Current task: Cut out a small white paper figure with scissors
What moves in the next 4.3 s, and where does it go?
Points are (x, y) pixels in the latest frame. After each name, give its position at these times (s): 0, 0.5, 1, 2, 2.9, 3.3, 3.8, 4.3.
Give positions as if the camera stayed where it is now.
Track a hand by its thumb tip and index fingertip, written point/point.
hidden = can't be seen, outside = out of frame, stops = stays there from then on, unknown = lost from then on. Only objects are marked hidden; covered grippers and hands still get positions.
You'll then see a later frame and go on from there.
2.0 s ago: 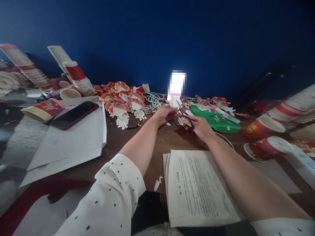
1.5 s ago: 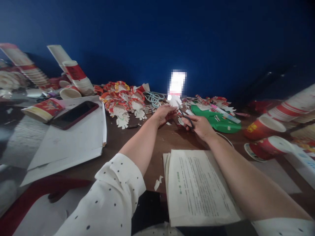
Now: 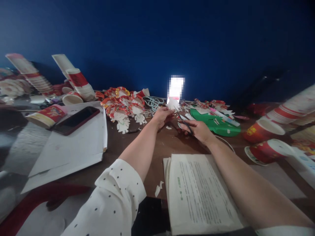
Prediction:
black-handled scissors: (183, 122) (197, 114) (200, 115) (200, 113) (201, 114) (199, 114) stops
small white paper figure: (173, 105) (180, 110) (193, 115) (192, 114) (193, 113) (191, 114) (190, 115) (189, 115)
left hand: (176, 110)/(172, 110) (181, 115)/(179, 113) (188, 121)/(185, 118) (188, 121)/(186, 121) (190, 120)/(185, 119) (186, 119)/(184, 118) (187, 122)/(183, 119) (188, 125)/(187, 120)
right hand: (179, 125)/(178, 123) (190, 117)/(190, 111) (193, 113)/(195, 114) (192, 115)/(193, 113) (192, 115)/(195, 116) (191, 115)/(192, 112) (190, 116)/(192, 113) (188, 118)/(192, 113)

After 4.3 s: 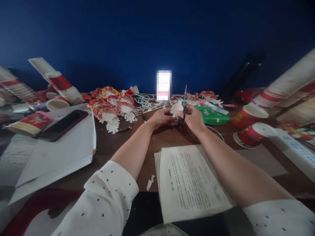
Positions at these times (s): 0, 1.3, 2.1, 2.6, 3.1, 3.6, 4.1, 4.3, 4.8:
small white paper figure: (177, 109) (177, 109) (180, 106) (177, 108) (177, 107) (182, 106) (180, 107) (178, 108) (170, 104)
left hand: (177, 119)/(176, 114) (178, 117)/(176, 115) (178, 117)/(173, 117) (180, 115)/(176, 115) (177, 114)/(175, 115) (173, 112)/(172, 116) (177, 115)/(174, 113) (176, 112)/(173, 112) (171, 108)/(166, 109)

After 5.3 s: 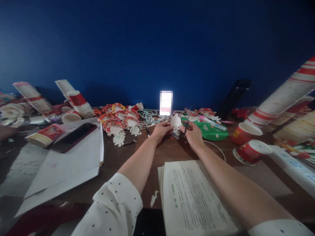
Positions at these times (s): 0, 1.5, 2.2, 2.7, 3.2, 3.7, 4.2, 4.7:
black-handled scissors: (187, 125) (186, 124) (186, 125) (182, 127) (176, 133) (175, 133) (175, 132) (177, 130)
small white paper figure: (176, 122) (177, 123) (177, 124) (171, 123) (164, 119) (162, 118) (165, 119) (169, 122)
left hand: (175, 126)/(171, 126) (178, 128)/(173, 129) (176, 126)/(172, 126) (174, 124)/(171, 123) (166, 119)/(164, 120) (163, 118)/(162, 119) (167, 119)/(165, 121) (172, 122)/(170, 123)
right hand: (179, 125)/(182, 122) (177, 126)/(180, 122) (177, 126)/(181, 122) (173, 128)/(176, 125) (169, 135)/(169, 132) (168, 136)/(168, 134) (170, 134)/(169, 133) (172, 132)/(171, 133)

